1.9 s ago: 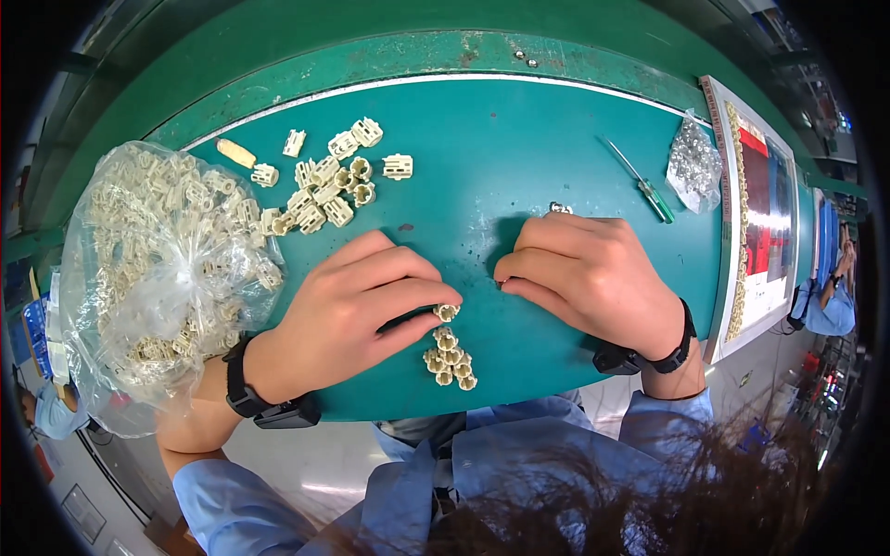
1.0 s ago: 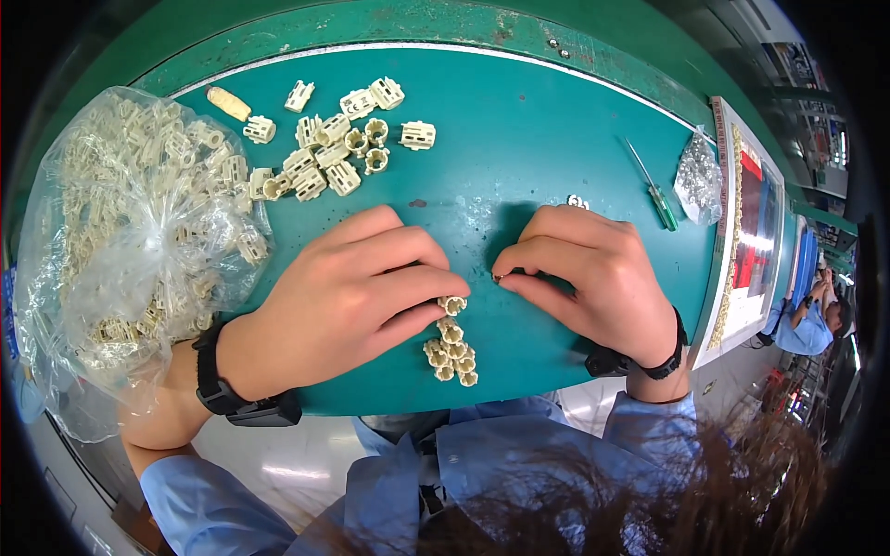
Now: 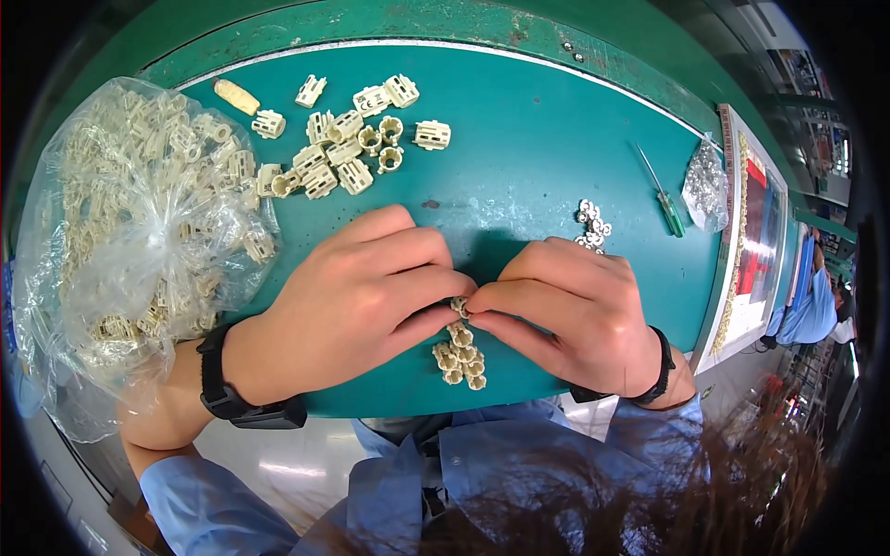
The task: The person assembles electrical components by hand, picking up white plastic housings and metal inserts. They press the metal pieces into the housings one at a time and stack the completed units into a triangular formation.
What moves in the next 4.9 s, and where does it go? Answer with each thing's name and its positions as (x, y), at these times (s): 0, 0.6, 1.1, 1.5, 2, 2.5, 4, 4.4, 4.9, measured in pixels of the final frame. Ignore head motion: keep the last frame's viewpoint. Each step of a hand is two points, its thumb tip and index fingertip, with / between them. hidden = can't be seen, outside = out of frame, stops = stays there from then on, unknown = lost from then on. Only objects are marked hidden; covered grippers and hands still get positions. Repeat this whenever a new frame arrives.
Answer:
white plastic housing: (459, 306) (478, 332) (478, 332) (478, 332) hidden hidden hidden hidden hidden
left hand: (435, 319)/(458, 294) (452, 319)/(511, 307) (511, 188)/(597, 141) (576, 216)/(635, 182) (463, 286)/(501, 261) (382, 287)/(399, 265) (375, 285)/(386, 268) (378, 285)/(388, 271) (381, 285)/(394, 269)
right hand: (483, 320)/(479, 303) (636, 237)/(636, 217) (692, 233)/(695, 211) (710, 243)/(713, 225) (624, 209)/(625, 191) (470, 265)/(461, 248) (469, 253)/(454, 230) (476, 254)/(457, 230) (484, 277)/(467, 265)

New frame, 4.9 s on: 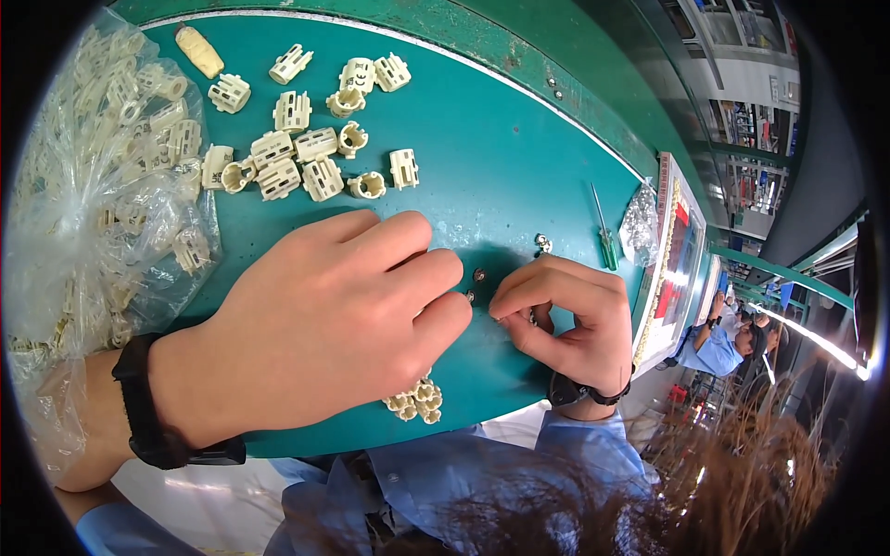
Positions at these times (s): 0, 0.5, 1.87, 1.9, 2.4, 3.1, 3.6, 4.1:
right hand: (502, 321)/(492, 308) (503, 328)/(488, 318) (478, 331)/(476, 309) (477, 325)/(476, 303) (470, 324)/(468, 314) (460, 325)/(458, 311) (469, 321)/(462, 309) (466, 320)/(462, 303)

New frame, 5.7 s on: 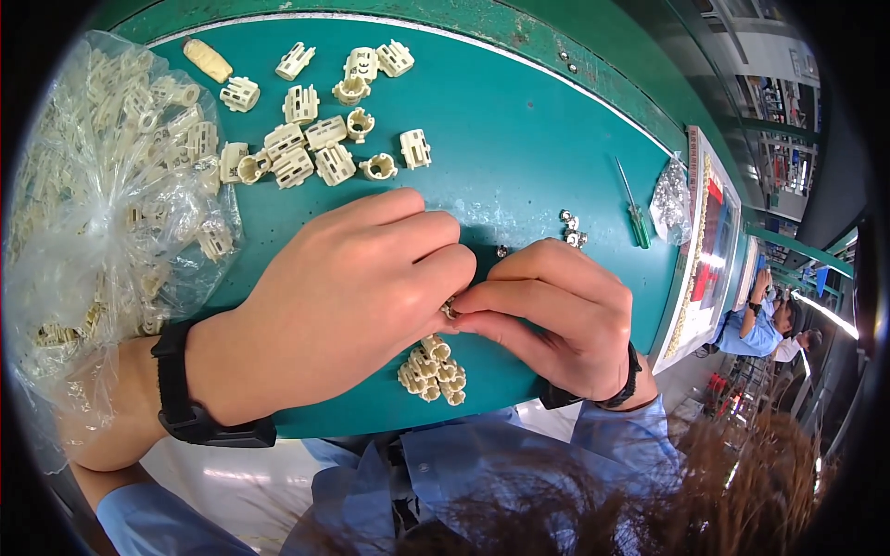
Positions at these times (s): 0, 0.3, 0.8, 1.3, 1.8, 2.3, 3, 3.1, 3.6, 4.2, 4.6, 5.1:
white plastic housing: (448, 310) (450, 309) (462, 307) (484, 353) stops
white plastic housing: (378, 167) (378, 167) (378, 167) (422, 216) (474, 278) (475, 304) (479, 306) (486, 305) (491, 334) stops
white plastic housing: (414, 149) (414, 149) (414, 149) (414, 149) (414, 149) (414, 149) (414, 149) (414, 149) (414, 149) (471, 262) (483, 300) (495, 310)
small metal insert: hidden hidden (558, 278) (644, 310) (633, 319) (567, 313) (559, 313) hidden hidden hidden hidden hidden
left hand: (428, 320)/(430, 293) (440, 316)/(448, 287) (480, 321)/(511, 289) (615, 259)/(670, 216) (588, 303)/(618, 269) (532, 327)/(540, 302) (528, 328)/(537, 302) (527, 327)/(541, 298) (554, 309)/(608, 268) (606, 272)/(658, 239) (574, 328)/(623, 288) (537, 325)/(583, 303)
right hand: (463, 328)/(463, 303) (476, 324)/(477, 298) (575, 298)/(583, 268) (648, 327)/(663, 304) (638, 330)/(652, 311) (574, 336)/(595, 312) (567, 332)/(586, 305) (586, 324)/(605, 297) (617, 337)/(629, 320) (638, 347)/(649, 332) (625, 335)/(638, 318) (610, 334)/(622, 319)

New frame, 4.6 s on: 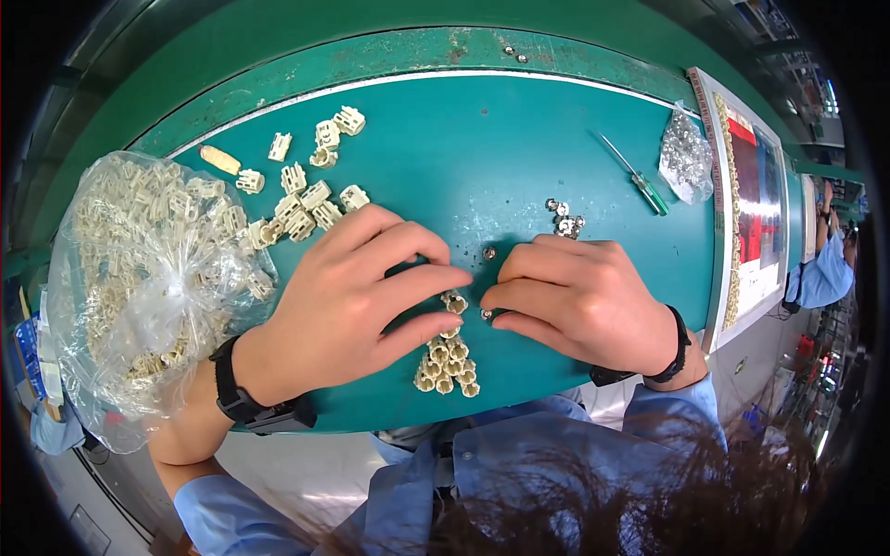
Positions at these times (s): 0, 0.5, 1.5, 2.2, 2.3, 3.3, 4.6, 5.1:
white plastic housing: (455, 302) (459, 309) (452, 312) (468, 342) stops
white plastic housing: (355, 199) (355, 199) (355, 199) hidden hidden (436, 274) (439, 304) (443, 304)
small metal insert: (485, 314) (481, 315) (460, 314) hidden hidden hidden hidden hidden
small metal insert: hidden hidden hidden (523, 313) (522, 312) (512, 305) (424, 303) (427, 301)
left hand: (433, 319)/(459, 282) (413, 319)/(430, 299) (414, 318)/(416, 300) (411, 266)/(430, 224) (401, 256)/(416, 210) (440, 307)/(454, 265) (424, 323)/(405, 301) (431, 321)/(408, 298)
right hand: (504, 320)/(498, 303) (478, 320)/(470, 307) (453, 318)/(442, 302) (537, 324)/(533, 304) (537, 323)/(533, 303) (526, 310)/(521, 299) (445, 315)/(436, 298) (449, 313)/(439, 295)

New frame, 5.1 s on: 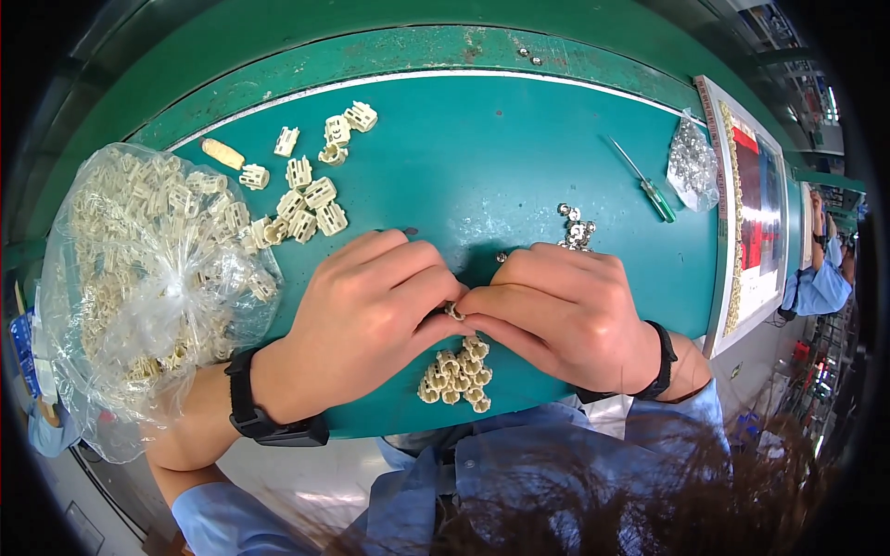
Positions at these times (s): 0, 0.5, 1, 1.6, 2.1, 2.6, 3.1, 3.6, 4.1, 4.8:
white plastic housing: (455, 310) (460, 327) (459, 351) (459, 351) (459, 351) (459, 351) (459, 351) hidden hidden hidden
white plastic housing: (331, 218) (331, 218) (331, 218) (331, 218) (385, 268) (431, 309) (448, 324) (448, 319) (448, 322) (455, 335)
small metal insert: (501, 257) (501, 257) (503, 270) hidden hidden (498, 281) (494, 288) (460, 313) (457, 320) hidden
left hand: (457, 331)/(436, 308) (440, 347)/(468, 321) (368, 304)/(410, 242) (317, 279)/(318, 221) (365, 301)/(372, 269) (406, 341)/(413, 318) (424, 362)/(423, 340) (426, 351)/(407, 333) (421, 341)/(408, 325) (408, 355)/(432, 329)
right hand: (478, 323)/(472, 306) (550, 271)/(544, 248) (549, 289)/(550, 280) (541, 306)/(533, 295) (520, 317)/(512, 308) (501, 315)/(490, 301) (487, 326)/(479, 311) (440, 355)/(435, 338) (444, 350)/(437, 330) (546, 291)/(538, 271)

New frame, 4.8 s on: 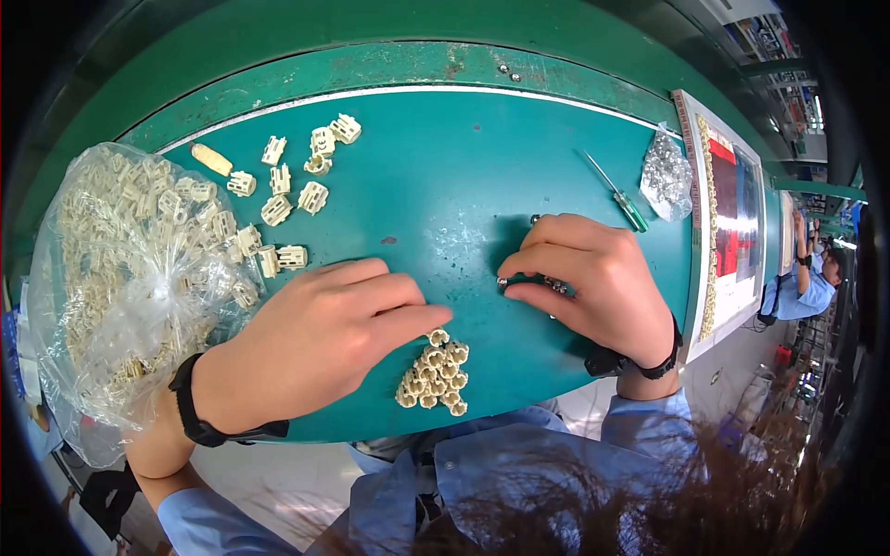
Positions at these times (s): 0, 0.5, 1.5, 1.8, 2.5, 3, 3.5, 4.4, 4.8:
white plastic housing: (292, 257) (305, 272) (422, 315) (426, 317) (426, 314) (433, 312) (440, 334) (447, 351) (447, 351)
small metal insert: (502, 282) (515, 301) (442, 324) (434, 324) (393, 319) (404, 310) hidden hidden hidden
small metal insert: hidden hidden hidden hidden hidden hidden hidden (507, 358) (497, 418)
left hand: (395, 349)/(417, 324) (289, 303)/(299, 268) (383, 341)/(390, 319) (387, 338)/(395, 320) (382, 328)/(384, 314) (396, 319)/(396, 302) (388, 329)/(429, 317) (263, 334)/(264, 297) (275, 376)/(282, 351)
right hand: (521, 292)/(513, 273) (531, 307)/(529, 296) (451, 333)/(447, 320) (444, 333)/(438, 320) (406, 333)/(396, 315) (418, 322)/(409, 304) (540, 248)/(538, 232) (519, 366)/(510, 355) (502, 435)/(496, 421)

